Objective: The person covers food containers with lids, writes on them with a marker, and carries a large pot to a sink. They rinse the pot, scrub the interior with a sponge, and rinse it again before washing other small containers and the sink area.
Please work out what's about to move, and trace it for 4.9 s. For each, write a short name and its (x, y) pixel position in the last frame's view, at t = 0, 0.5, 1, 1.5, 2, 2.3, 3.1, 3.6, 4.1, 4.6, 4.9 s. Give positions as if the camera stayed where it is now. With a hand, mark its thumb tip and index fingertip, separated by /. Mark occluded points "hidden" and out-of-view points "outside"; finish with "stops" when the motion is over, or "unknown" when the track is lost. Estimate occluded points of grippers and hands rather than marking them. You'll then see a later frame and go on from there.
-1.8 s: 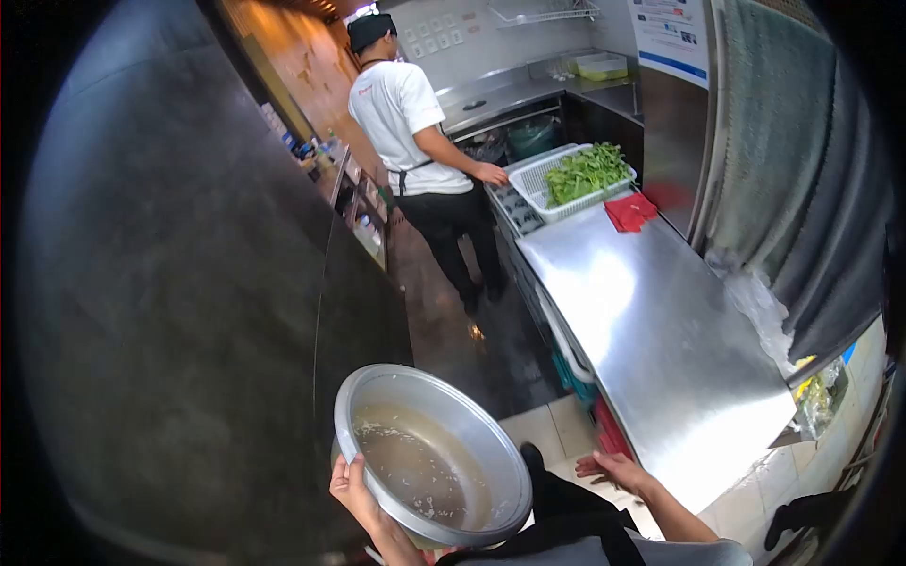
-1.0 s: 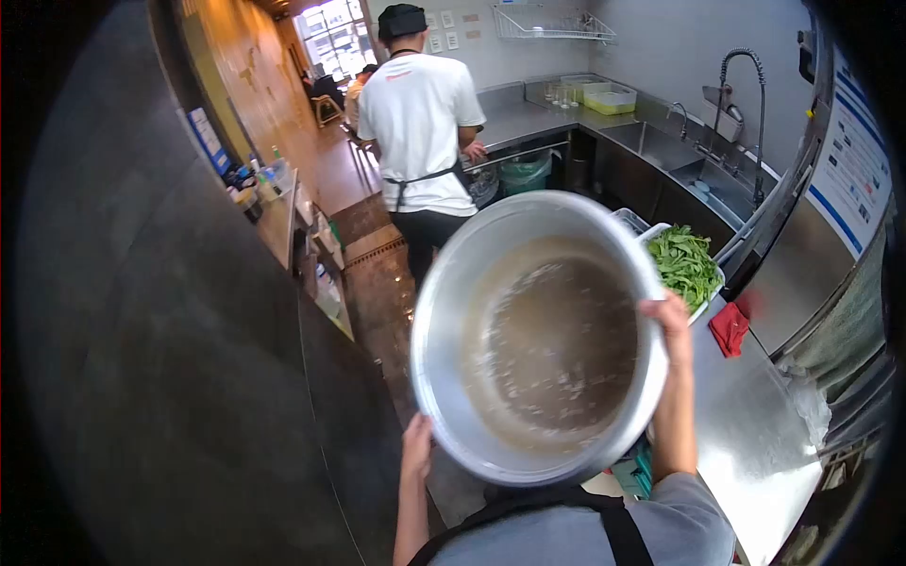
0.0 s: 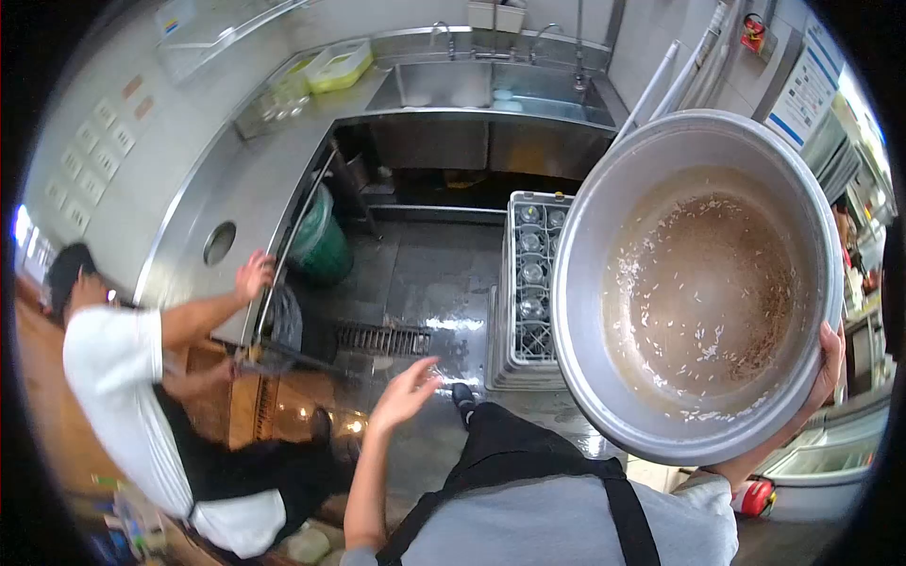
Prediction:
large metal pot: (697, 287) (697, 237) (450, 64) (445, 19) (457, 37) (463, 41) (456, 39) (449, 42) (451, 38) (449, 74) (443, 39)
left hand: (440, 379)/(435, 361) (539, 282)/(537, 283) (379, 41)/(378, 39) (403, 26)/(400, 23) (419, 40)/(418, 40) (430, 44)/(429, 44) (434, 43)/(433, 43) (436, 47)/(433, 49) (429, 43)/(428, 44) (424, 37)/(424, 37) (403, 43)/(401, 44)
right hand: (830, 326)/(825, 303) (827, 256)/(815, 245) (551, 113)/(541, 120) (488, 42)/(488, 44) (457, 55)/(456, 56) (437, 70)/(433, 74) (418, 67)/(415, 71) (424, 108)/(421, 121) (454, 97)/(453, 101) (476, 99)/(481, 105) (469, 70)/(474, 68)

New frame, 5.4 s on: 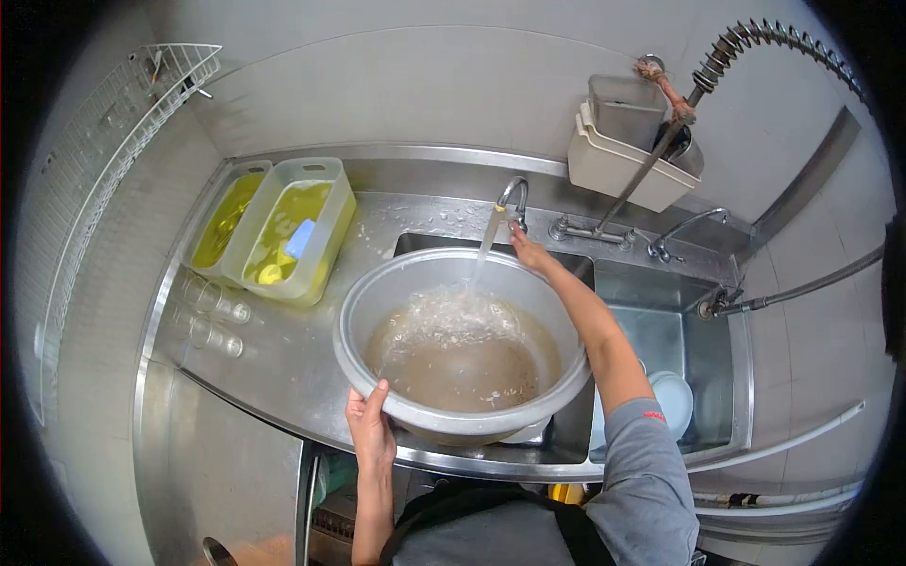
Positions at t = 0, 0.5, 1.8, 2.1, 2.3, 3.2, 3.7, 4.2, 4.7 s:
large metal pot: (462, 344) (411, 373) hidden (364, 351) (525, 127) stops
steel cup: (679, 147) (679, 147) (679, 147) (679, 147) (679, 147) (682, 146) (692, 143) (723, 185) (654, 269)
blue-handled screwdriver: hidden hidden hidden hidden (688, 134) (688, 134) (690, 140) (722, 170) (656, 264)
left hand: (383, 384)/(377, 372) (320, 414)/(311, 404) unknown
right hand: (510, 238)/(512, 220) (497, 263)/(512, 252) unknown

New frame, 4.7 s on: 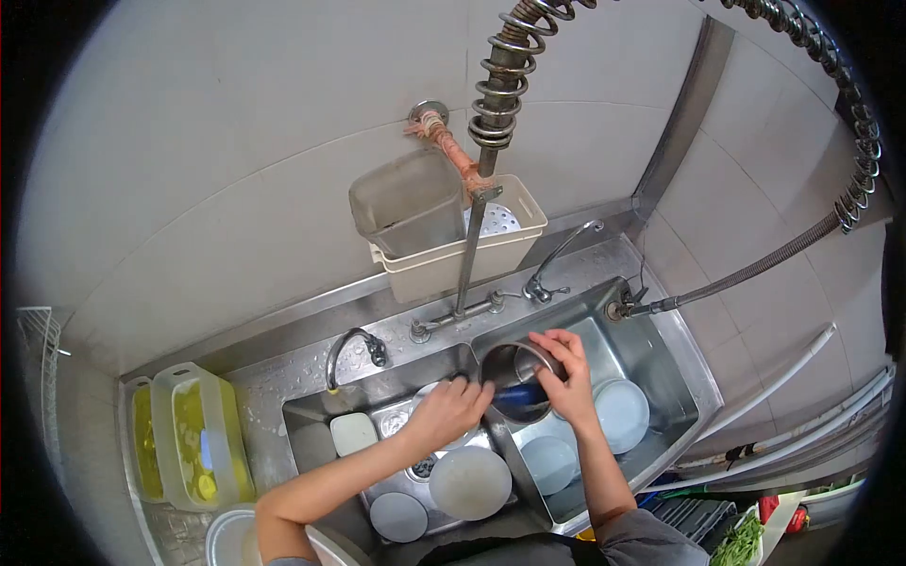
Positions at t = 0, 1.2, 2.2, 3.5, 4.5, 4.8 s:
steel cup: (520, 379) (442, 384) (274, 245) (236, 294) (307, 342) (249, 401)
blue-handled screwdriver: (512, 395) (399, 169) (200, 145) (177, 195) (365, 192) (365, 192)
clear gray plastic container: (408, 205) (408, 205) (284, 123) (267, 182) (406, 206) (406, 206)
small white sponge: hidden hidden (417, 234) (423, 245) (606, 455) (538, 500)
left hand: (469, 407)/(485, 386) (403, 330)/(391, 264) (232, 197)/(243, 182) (175, 260)/(184, 245) (266, 324)/(262, 306) (237, 413)/(235, 413)
right hand: (538, 372)/(539, 338) (466, 371)/(449, 331) (274, 123)/(286, 98) (446, 243)/(458, 242) (606, 441)/(611, 434) (545, 483)/(545, 467)

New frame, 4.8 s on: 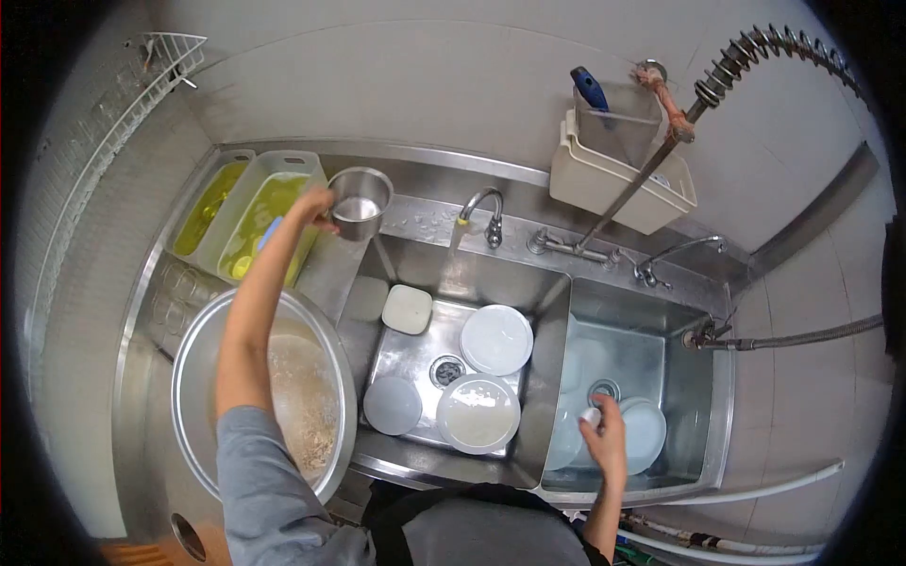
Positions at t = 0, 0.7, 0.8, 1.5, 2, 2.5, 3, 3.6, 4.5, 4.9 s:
steel cup: (358, 202) (337, 236) stops
small white sponge: (590, 416) (316, 396) (252, 390) hidden hidden hidden hidden hidden hidden hidden
left hand: (341, 204)/(337, 206) (265, 266)/(261, 254) (196, 342)/(186, 326) (189, 439)/(181, 431) (189, 445)/(182, 437) stops
right hand: (585, 420)/(596, 403) (356, 382)/(337, 370) (265, 385)/(252, 375) (215, 400)/(218, 383) (227, 349)/(247, 338) (333, 369)/(326, 363) (244, 477)/(242, 470) (325, 330)/(335, 314) (269, 406)/(262, 378) (279, 384)/(278, 355)

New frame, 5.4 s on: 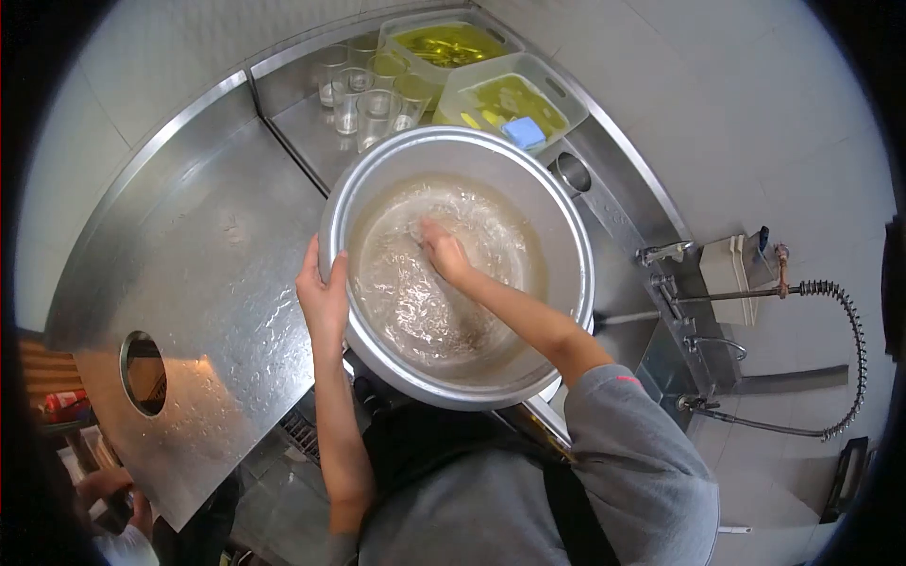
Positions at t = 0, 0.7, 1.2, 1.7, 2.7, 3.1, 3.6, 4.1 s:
small white sponge: (420, 235) (439, 307) (512, 261) (404, 317) (425, 337) (447, 307) (477, 314) (477, 297)
left hand: (341, 254)/(326, 234) (336, 252)/(323, 233) (338, 251)/(321, 231) (331, 230)/(313, 215) (334, 231)/(316, 215) (332, 233)/(312, 216) (333, 232)/(311, 216) (337, 233)/(318, 218)
right hand: (441, 237)/(433, 220) (453, 322)/(450, 315) (504, 272)/(504, 260) (414, 321)/(409, 315) (437, 338)/(435, 332) (441, 326)/(440, 316) (491, 324)/(481, 312) (483, 306)/(479, 294)

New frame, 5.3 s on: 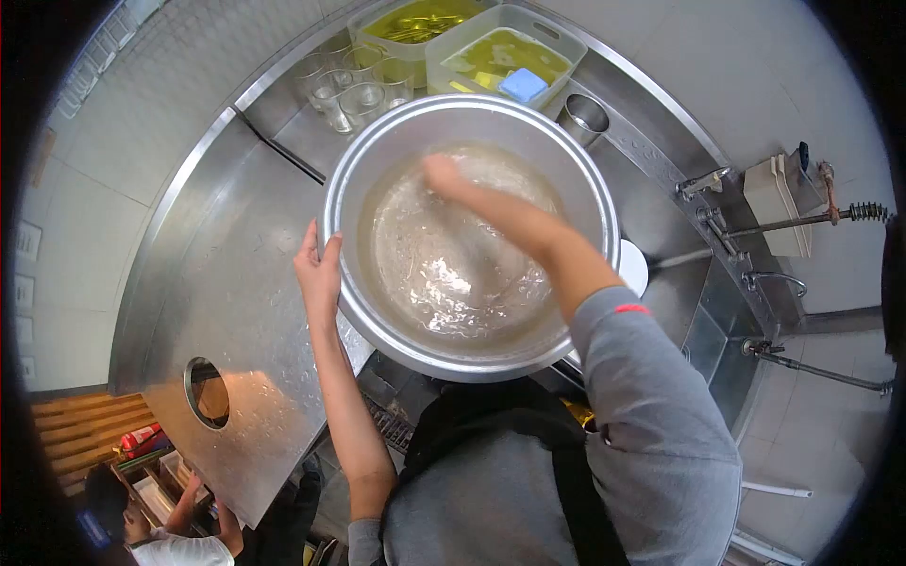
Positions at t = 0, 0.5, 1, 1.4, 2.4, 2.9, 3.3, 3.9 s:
large metal pot: (470, 238) (446, 240) (446, 240) (446, 240) (458, 246) stops
small white sponge: hidden hidden (421, 253) (387, 260) (434, 314) (536, 236) (377, 237) (498, 283)
left hand: (336, 235)/(324, 220) (428, 302)/(417, 263) (555, 462)/(601, 394) (501, 447)/(527, 348) (356, 310)/(340, 284) stops
right hand: (427, 183)/(427, 179) (425, 274)/(423, 265) (431, 253)/(433, 244) (398, 264)/(396, 253) (438, 317)/(433, 305) (526, 240)/(525, 233) (383, 241)/(387, 226) (501, 279)/(499, 266)

